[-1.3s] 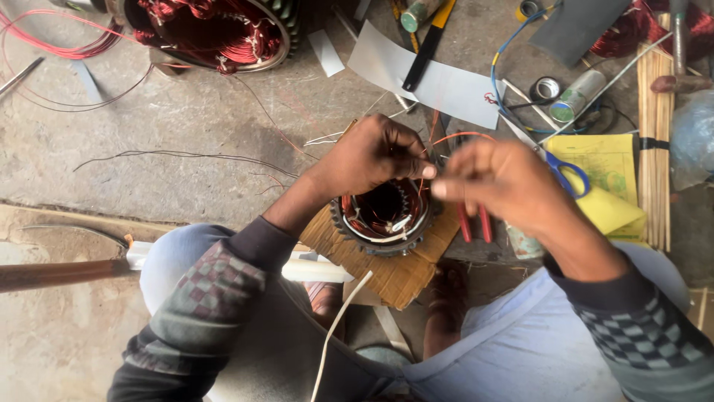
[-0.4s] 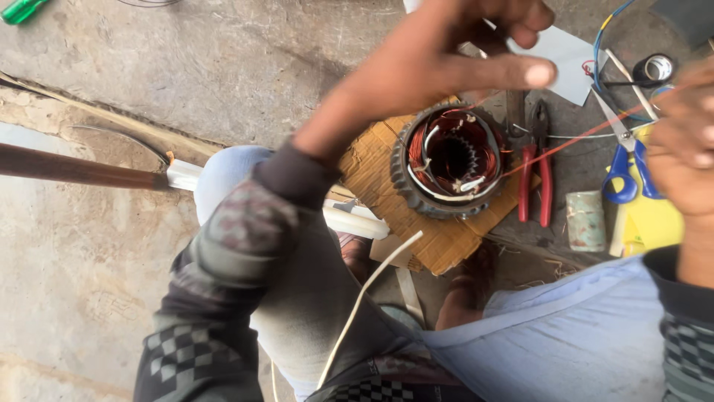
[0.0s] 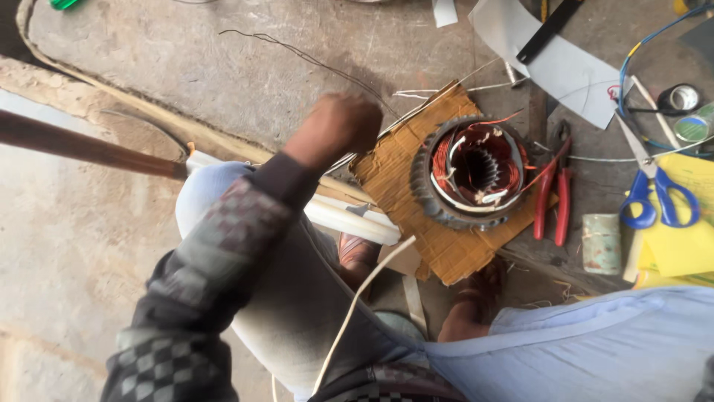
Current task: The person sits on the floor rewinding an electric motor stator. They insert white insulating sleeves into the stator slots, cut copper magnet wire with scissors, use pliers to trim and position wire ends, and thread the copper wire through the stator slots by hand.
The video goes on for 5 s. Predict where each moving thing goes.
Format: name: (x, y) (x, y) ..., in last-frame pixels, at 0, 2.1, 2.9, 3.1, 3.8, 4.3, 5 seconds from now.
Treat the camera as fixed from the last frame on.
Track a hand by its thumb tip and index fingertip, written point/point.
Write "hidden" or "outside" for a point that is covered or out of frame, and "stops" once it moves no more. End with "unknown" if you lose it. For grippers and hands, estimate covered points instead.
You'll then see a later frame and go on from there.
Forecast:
white insulating sleeve piece: (641, 157) outside (539, 134) (536, 122) (562, 100) (549, 109) (522, 160)
left hand: (367, 132)/(365, 132) (509, 170)/(515, 165) (475, 116)/(487, 95) (474, 123)/(482, 103) (487, 115)/(486, 111) (486, 115)/(480, 113) (479, 123)/(460, 128)
right hand: (682, 169)/(678, 183) outside (555, 149)/(559, 133) (555, 130)/(559, 120) (549, 97)/(565, 95) (535, 103)/(549, 102) (544, 196)/(546, 186)

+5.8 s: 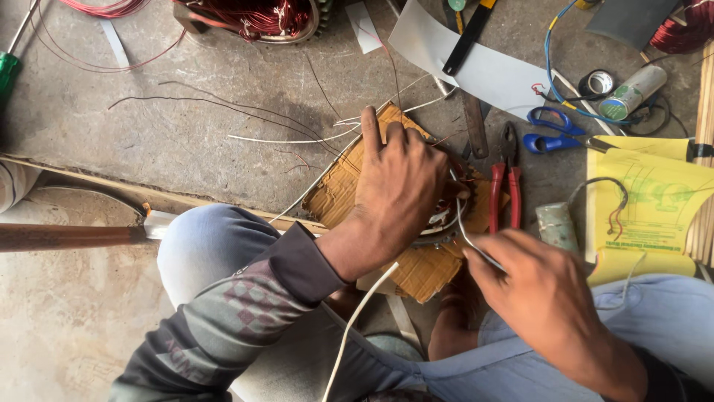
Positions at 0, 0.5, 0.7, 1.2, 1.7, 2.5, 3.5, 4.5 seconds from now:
blue-handled scissors: (573, 136) (573, 136) (573, 136) (573, 136) (573, 136) (602, 148) (537, 162) outside
white insulating sleeve piece: (461, 223) (438, 243) (444, 236) (591, 268) hidden hidden outside outside
long white sleeve length: hidden hidden hidden hidden hidden hidden (560, 45) (685, 39)
left hand: (448, 183)/(416, 171) (459, 199)/(418, 171) (435, 190)/(409, 169) (533, 287)/(568, 258) (516, 141)/(510, 99) outside outside outside
right hand: (470, 254)/(476, 241) (437, 259)/(438, 237) (449, 253)/(450, 239) (564, 262)/(583, 250) (696, 191)/(702, 153) (529, 108)/(573, 117) (500, 163)/(535, 175) (674, 144)/(624, 126)

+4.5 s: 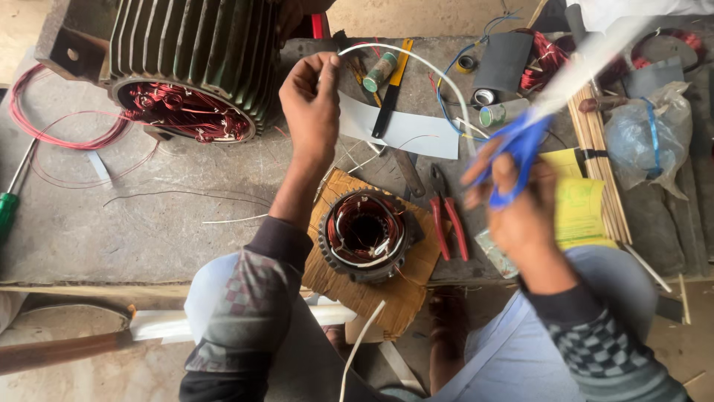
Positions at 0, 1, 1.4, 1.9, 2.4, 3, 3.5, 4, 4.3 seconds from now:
blue-handled scissors: (533, 121) (495, 128) (494, 142) (458, 173) stops
white insulating sleeve piece: (374, 46) (411, 85) (387, 59) (385, 141) (410, 146) (493, 153) (469, 142) stops
long white sleeve length: (455, 95) (541, 122) (588, 136) stops
left hand: (334, 58)/(339, 63) (421, 84)/(419, 81) (384, 70)/(381, 63) (375, 89)/(393, 82) (388, 105)/(401, 100) (452, 139)/(456, 127) (452, 153)/(461, 131) (456, 160)/(464, 138) (455, 162)/(464, 138)
right hand: (510, 153)/(482, 148) (480, 149)/(470, 167) (499, 148)/(504, 142) (424, 181)/(409, 166) (422, 203)/(410, 200) (540, 130)/(536, 147) (468, 160)/(466, 148) (467, 168)/(467, 157) (469, 171)/(469, 160)

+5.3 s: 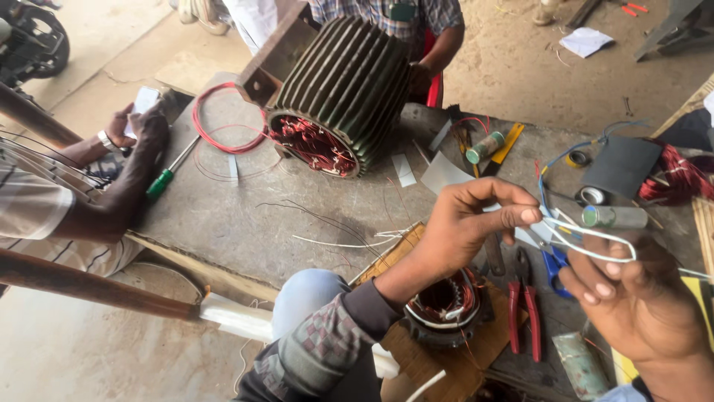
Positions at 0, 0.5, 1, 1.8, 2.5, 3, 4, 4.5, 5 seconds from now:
blue-handled scissors: (552, 255) (552, 255) (552, 255) (552, 255) (626, 211) (542, 305) (508, 282) stops
white insulating sleeve piece: (591, 240) (576, 233) (564, 232) (529, 219) (474, 172) (481, 159) (485, 165) stops
left hand: (528, 213)/(531, 213) (526, 204)/(531, 203) (516, 209)/(518, 212) (511, 233)/(523, 222) (475, 183)/(488, 179) (484, 175)/(483, 163) (484, 180)/(484, 168) stops
right hand: (632, 268)/(623, 270) (578, 273)/(604, 257) (595, 254)/(616, 233) (575, 240)/(573, 230) (639, 255)/(624, 246) (560, 358)/(505, 335) (536, 345)/(477, 311) (535, 345)/(480, 312) (541, 347)/(479, 311)

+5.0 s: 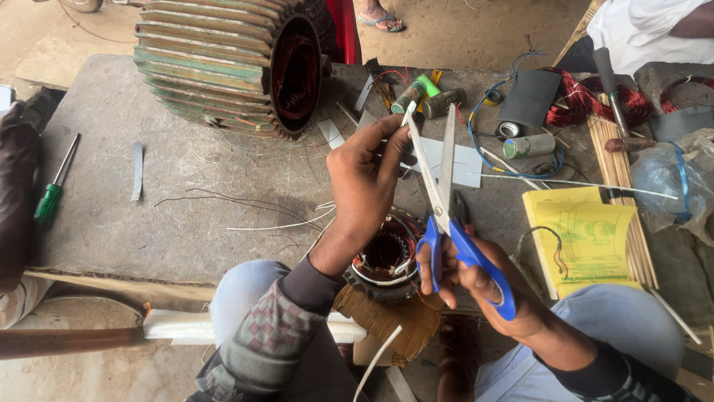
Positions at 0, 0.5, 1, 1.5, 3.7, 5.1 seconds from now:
blue-handled scissors: (443, 220) (454, 210) (467, 196) (525, 136) (513, 193) (513, 193)
white insulating sleeve piece: (408, 114) (427, 129) (455, 151) (404, 122) (578, 166) (561, 198)
white insulating sleeve piece: hidden hidden hidden hidden (426, 191) (441, 186)
left hand: (408, 129)/(408, 117) (423, 145)/(421, 129) (449, 169)/(447, 154) (405, 139)/(403, 130) (438, 212)/(448, 194) (479, 206)/(482, 204)
right hand: (480, 274)/(424, 255) (485, 261)/(434, 251) (495, 241)/(451, 246) (526, 164)/(541, 154) (594, 178)/(586, 169) (511, 198)/(512, 185)

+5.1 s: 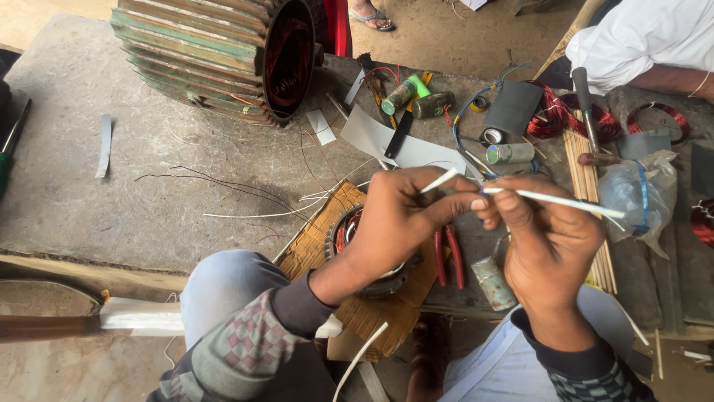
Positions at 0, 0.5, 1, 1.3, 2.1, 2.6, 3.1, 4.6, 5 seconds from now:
white insulating sleeve piece: (552, 200) (544, 197) (545, 201) (533, 178) (525, 202) (507, 199) (488, 207) (467, 219) (425, 220)
white insulating sleeve piece: (440, 181) (442, 201) (433, 205) (433, 208) (427, 205) (414, 228) (416, 228) (407, 254) (397, 246)
left hand: (476, 202)/(479, 201) (470, 220)/(452, 221) (458, 232)/(447, 228) (459, 233)/(445, 236) (456, 230)/(444, 234) (438, 242)/(421, 245) (441, 242)/(440, 240) (405, 268)/(414, 255) (407, 259)/(405, 246)
right hand: (505, 197)/(507, 185) (481, 203)/(489, 205) (479, 199)/(487, 210) (477, 197)/(478, 196) (465, 208)/(469, 210) (459, 215)/(459, 215) (445, 224)/(446, 224) (439, 227)/(444, 215) (412, 239)/(409, 231)

